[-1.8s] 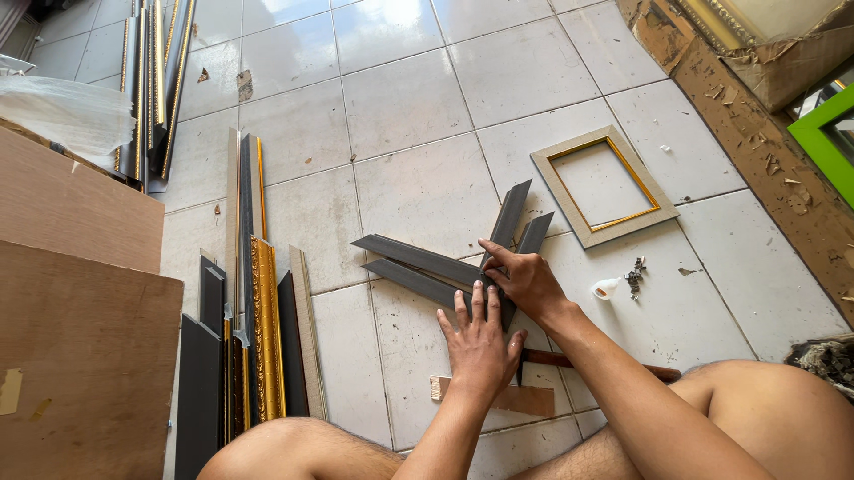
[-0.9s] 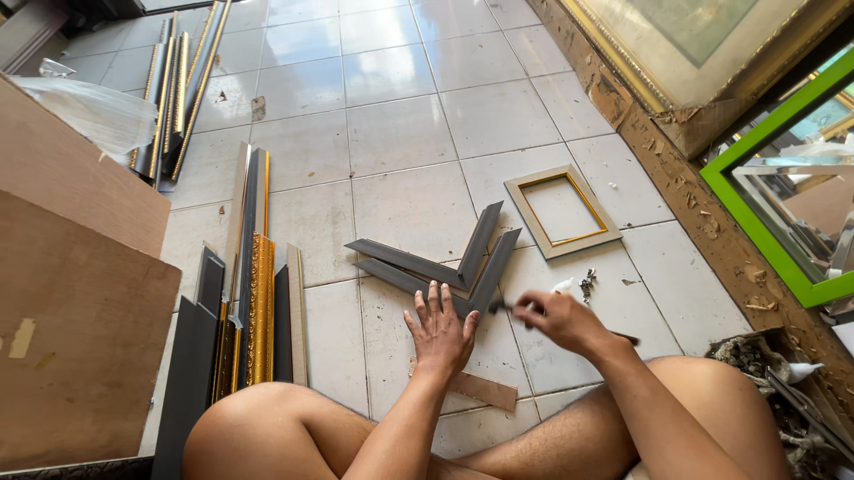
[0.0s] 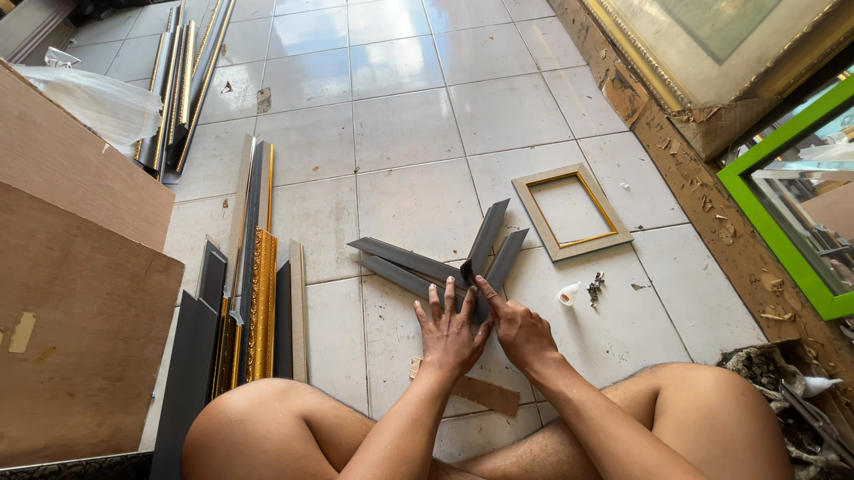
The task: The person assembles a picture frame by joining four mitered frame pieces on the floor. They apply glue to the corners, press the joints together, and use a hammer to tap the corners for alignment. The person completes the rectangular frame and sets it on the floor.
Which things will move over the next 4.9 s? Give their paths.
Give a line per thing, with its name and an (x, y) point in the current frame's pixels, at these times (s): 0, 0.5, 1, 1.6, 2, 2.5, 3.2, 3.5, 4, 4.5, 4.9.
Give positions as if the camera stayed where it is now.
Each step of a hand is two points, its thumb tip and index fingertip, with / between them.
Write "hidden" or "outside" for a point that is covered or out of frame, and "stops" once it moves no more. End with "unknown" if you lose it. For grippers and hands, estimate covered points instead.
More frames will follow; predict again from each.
dark gray L-shaped frame half: (430, 268) (424, 262) (421, 259) (423, 256) (421, 255) (422, 256) (423, 262) (411, 273) (411, 273) (390, 273) (389, 261)
dark gray L-shaped frame half: (407, 280) (403, 278) (404, 280) (403, 278) (402, 278) (403, 279) (402, 279) (395, 282) (494, 258) (497, 237) (505, 231)
hammer with wooden handle: (483, 289) (484, 268) (482, 280) (481, 286) (480, 277) (481, 279) (519, 314) (514, 362) (525, 362) stops
left hand: (493, 324)/(473, 290) (493, 323)/(470, 288) (495, 334)/(471, 296) (498, 335)/(471, 296) (497, 336)/(472, 294) (499, 338)/(473, 294) (480, 338)/(458, 289) (450, 351)/(436, 305) (492, 298)/(476, 287) (467, 277)/(443, 270) (430, 323)/(434, 307)
right hand: (493, 308)/(479, 278) (491, 290)/(480, 258) (493, 299)/(480, 271) (493, 307)/(479, 280) (490, 299)/(478, 271) (491, 300)/(479, 273) (509, 317)/(535, 338) (507, 351)/(516, 362) (547, 283)/(508, 283) (498, 268)/(487, 280) (499, 264)/(501, 262)

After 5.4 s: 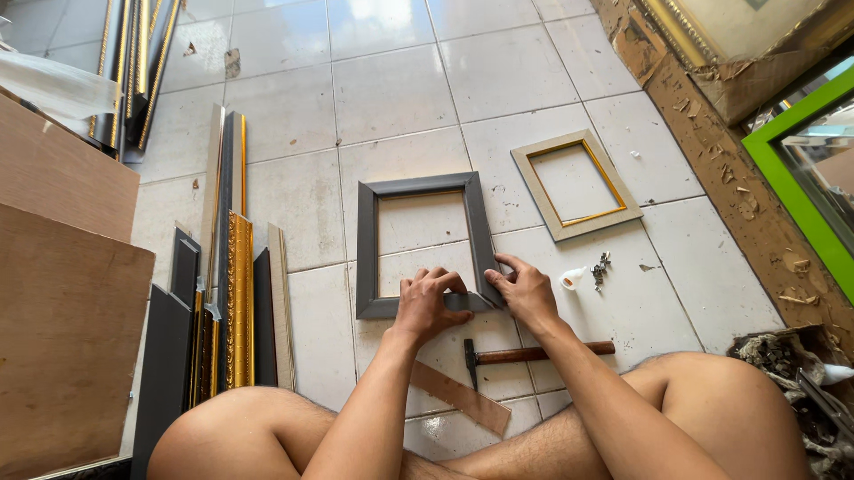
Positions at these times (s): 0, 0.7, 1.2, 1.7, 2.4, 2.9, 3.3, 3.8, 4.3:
small white glue bottle: (571, 279) (571, 279) (571, 279) (571, 279) (571, 279) (571, 279) (571, 279) (571, 279) (538, 285)
left hand: (467, 317)/(463, 295) (474, 314)/(464, 297) (475, 312)/(465, 297) (482, 315)/(472, 279) (481, 315)/(488, 262) (485, 312)/(495, 278) stops
right hand: (488, 270)/(498, 256) (478, 265)/(494, 283) (478, 262)/(493, 285) (482, 268)/(493, 284) (483, 269)/(493, 283) (483, 283)/(502, 298) (519, 327)/(527, 332) (576, 303)/(605, 296) (524, 285)/(524, 285)

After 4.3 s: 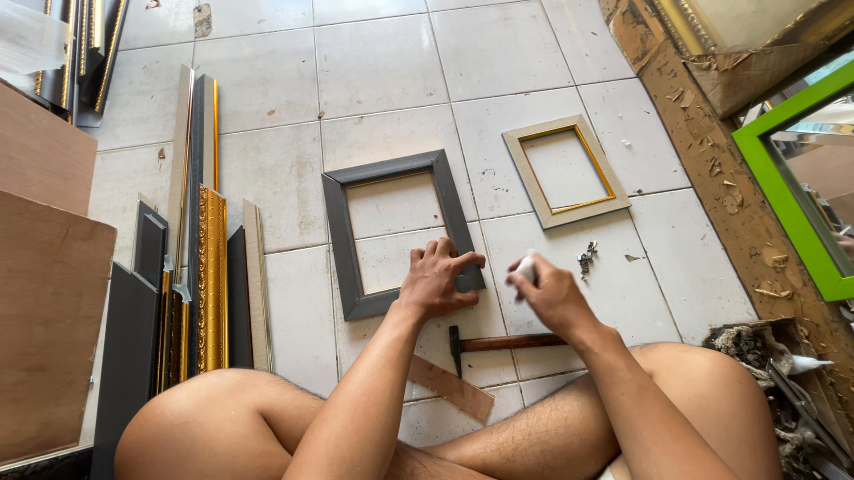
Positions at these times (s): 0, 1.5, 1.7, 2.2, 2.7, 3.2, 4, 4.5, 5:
small white glue bottle: (526, 271) (493, 285) (495, 287) (509, 292) (543, 241) (537, 249) stops
left hand: (475, 296)/(482, 262) (476, 295)/(481, 262) (476, 295)/(481, 262) (474, 296)/(481, 262) (474, 296)/(482, 263) (474, 295)/(482, 262) (478, 296)/(481, 263) (484, 297)/(484, 292) (403, 299)/(431, 286)
right hand: (512, 270)/(511, 270) (484, 270)/(495, 300) (483, 269)/(497, 300) (495, 278)/(512, 306) (537, 241)/(543, 230) (544, 259)/(548, 252) (500, 283)/(505, 252) (516, 262)/(505, 290) (506, 284)/(502, 291)

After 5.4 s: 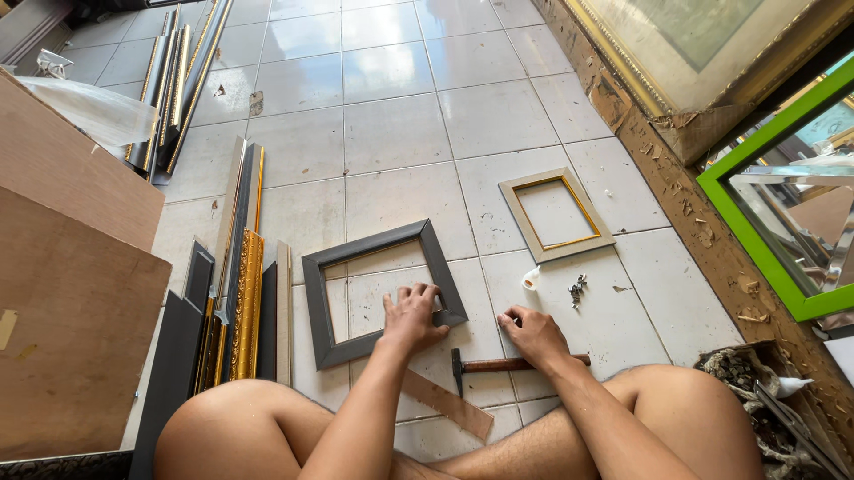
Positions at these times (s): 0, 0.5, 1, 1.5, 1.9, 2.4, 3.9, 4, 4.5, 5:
dark gray L-shaped frame half: (347, 252) (451, 238) (456, 245) (457, 246) (455, 246) stops
dark gray L-shaped frame half: (440, 320) (371, 295) (365, 307) (367, 306) (365, 308) stops
left hand: (444, 329)/(440, 296) (448, 333)/(434, 308) (465, 338)/(456, 314) (468, 334)/(455, 317) (471, 333)/(461, 314) (475, 332)/(463, 315) (480, 329)/(484, 300) stops
right hand: (505, 316)/(501, 324) (505, 311)/(504, 322) (484, 294)/(485, 311) (476, 294)/(488, 315) (473, 296)/(486, 317) (474, 292)/(486, 316) (481, 313)/(491, 329) (479, 314)/(490, 331) (538, 324)/(545, 336) (520, 289)/(525, 286)

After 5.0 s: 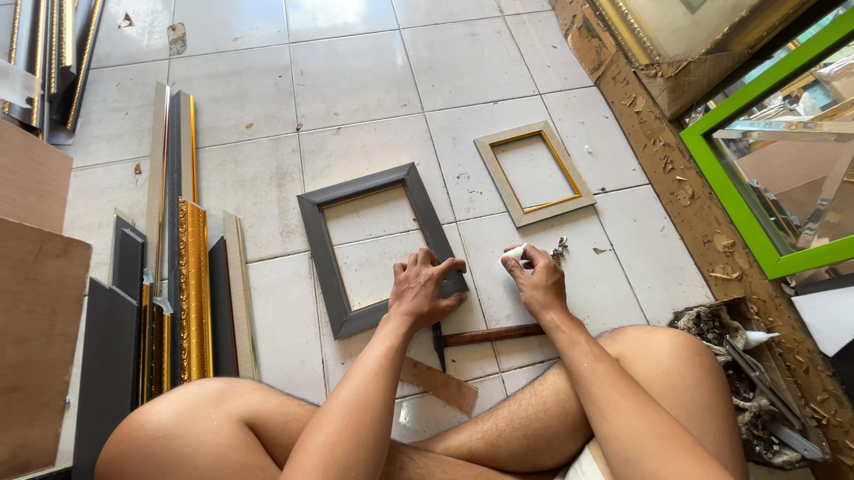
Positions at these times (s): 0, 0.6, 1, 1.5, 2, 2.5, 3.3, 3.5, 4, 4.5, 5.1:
small white glue bottle: (515, 256) (488, 276) (488, 276) (498, 279) (498, 282) (473, 283) (488, 283) (485, 287) stops
right hand: (500, 254)/(505, 250) (459, 288)/(481, 286) (464, 288)/(481, 283) (474, 291)/(478, 284) (483, 299)/(485, 286) (470, 294)/(470, 300) (474, 297)/(481, 292) (473, 306)/(477, 296) (465, 292)/(473, 292) (465, 291)/(471, 292) (473, 295)/(479, 297)

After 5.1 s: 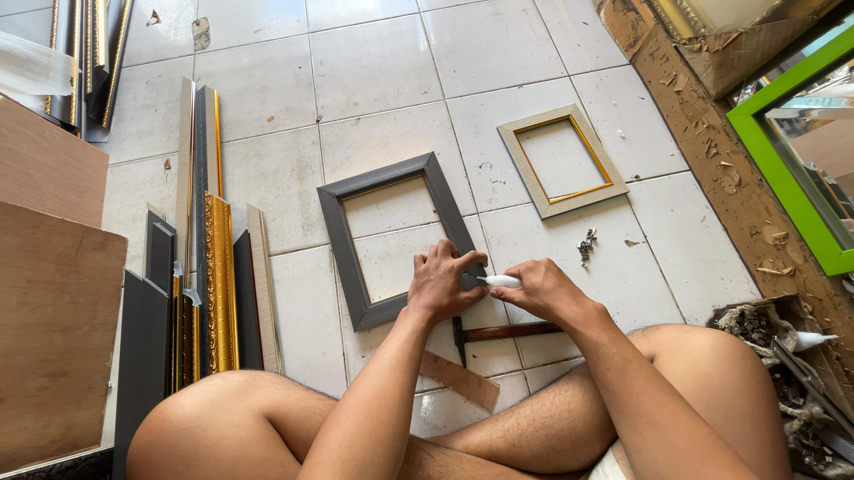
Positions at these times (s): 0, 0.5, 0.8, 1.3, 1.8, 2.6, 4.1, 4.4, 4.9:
dark gray L-shaped frame half: (444, 203) (444, 204) (445, 203) (445, 202) (446, 202) (449, 223) (470, 187) stops
dark gray L-shaped frame half: (350, 281) (350, 281) (351, 282) (353, 280) (351, 280) (340, 284) (356, 211) stops
small white glue bottle: (503, 281) (531, 252) (532, 241) stops
small metal nail: hidden hidden hidden hidden hidden (588, 235) (453, 256) stops
left hand: (485, 292)/(484, 263) (483, 292)/(485, 263) (483, 292)/(485, 264) (486, 291)/(486, 261) (484, 291)/(486, 264) (476, 264)/(466, 271) (464, 312)/(441, 262) stops
right hand: (496, 290)/(502, 292) (515, 252)/(524, 257) (521, 245)/(528, 232) (482, 272)/(506, 256) (508, 292)/(523, 272) (577, 259)/(570, 250) (466, 254)/(452, 251) (464, 255)/(453, 226) (462, 260)/(453, 230)

